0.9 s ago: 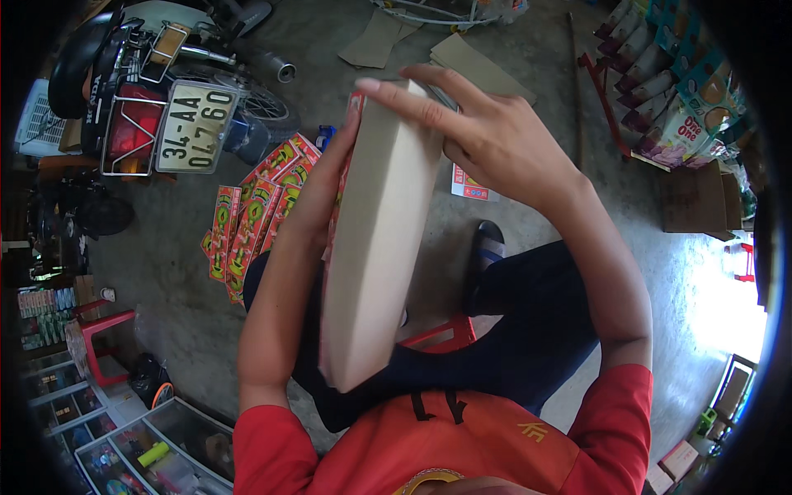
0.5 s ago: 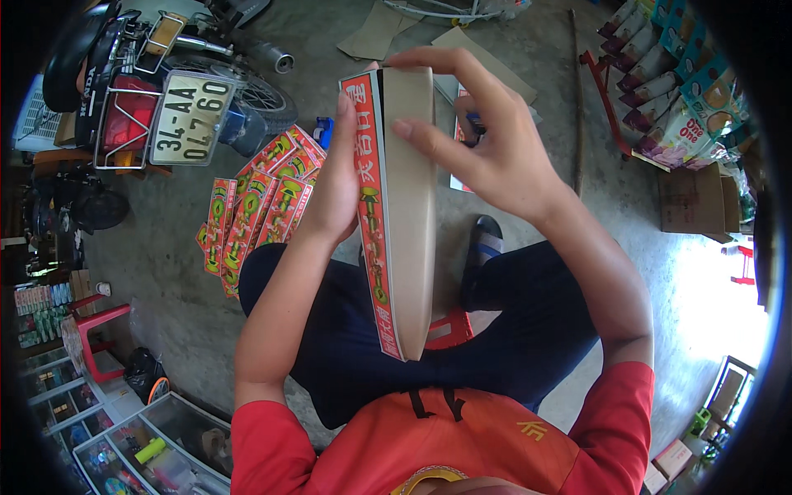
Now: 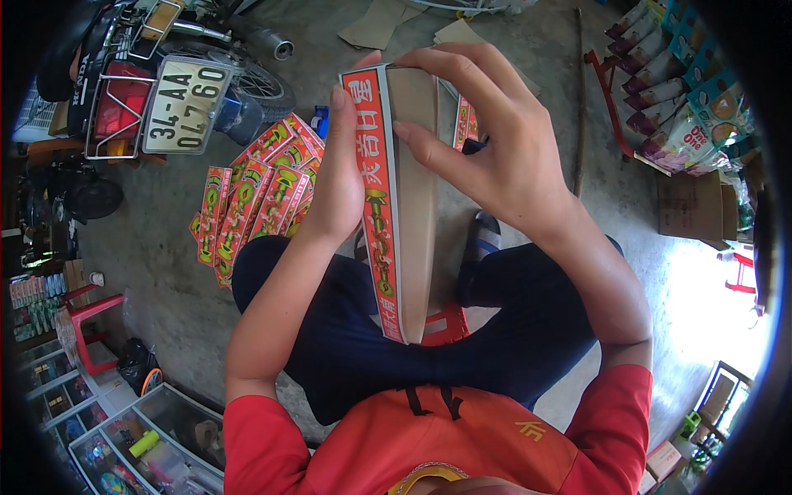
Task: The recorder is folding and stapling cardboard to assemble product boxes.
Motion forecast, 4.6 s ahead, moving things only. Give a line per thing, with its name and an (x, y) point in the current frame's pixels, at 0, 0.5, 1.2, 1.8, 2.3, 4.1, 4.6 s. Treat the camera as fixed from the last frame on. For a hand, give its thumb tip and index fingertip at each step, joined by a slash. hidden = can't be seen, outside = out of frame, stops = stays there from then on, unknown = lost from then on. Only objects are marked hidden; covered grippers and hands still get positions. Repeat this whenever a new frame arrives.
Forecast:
long cardboard box with red printed lid: (396, 198) (396, 204) (401, 154) (438, 134) (399, 172) (308, 105) (337, 181)
left hand: (332, 84)/(386, 59) (351, 88)/(391, 63) (382, 96)/(388, 85) (402, 111)/(398, 86) (367, 96)/(376, 82) (410, 119)/(405, 74) (427, 231)/(396, 230)
right hand: (424, 129)/(417, 59) (417, 142)/(405, 56) (434, 67)/(429, 85) (493, 22)/(495, 13) (425, 102)/(429, 93) (424, 174)/(422, 82) (464, 190)/(463, 136)

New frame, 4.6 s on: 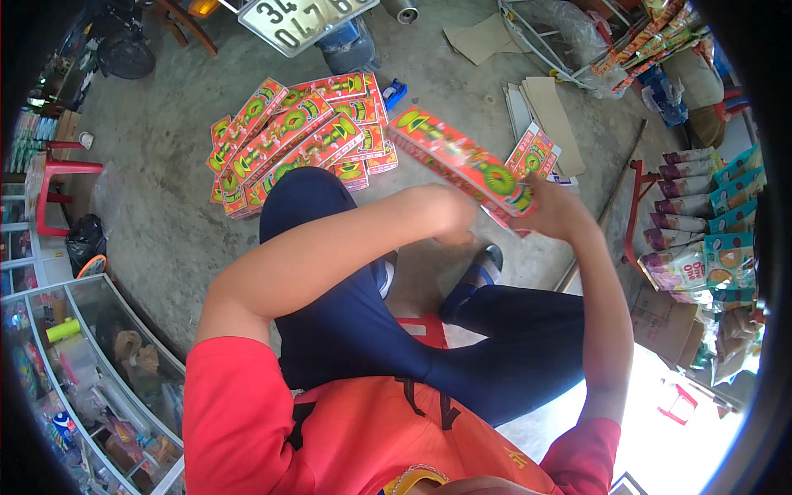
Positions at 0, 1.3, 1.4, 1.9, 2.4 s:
long cardboard box with red printed lid: (460, 158) (351, 108) (349, 109) (342, 90) (369, 104)
left hand: (475, 241)/(443, 226) (488, 197)/(475, 171) (492, 197)/(478, 174) (487, 191)/(472, 169) (496, 191)/(487, 165)
right hand: (517, 221)/(532, 177) (397, 179)/(422, 154) (394, 179)/(420, 154) (366, 150)/(395, 128) (472, 180)/(481, 181)

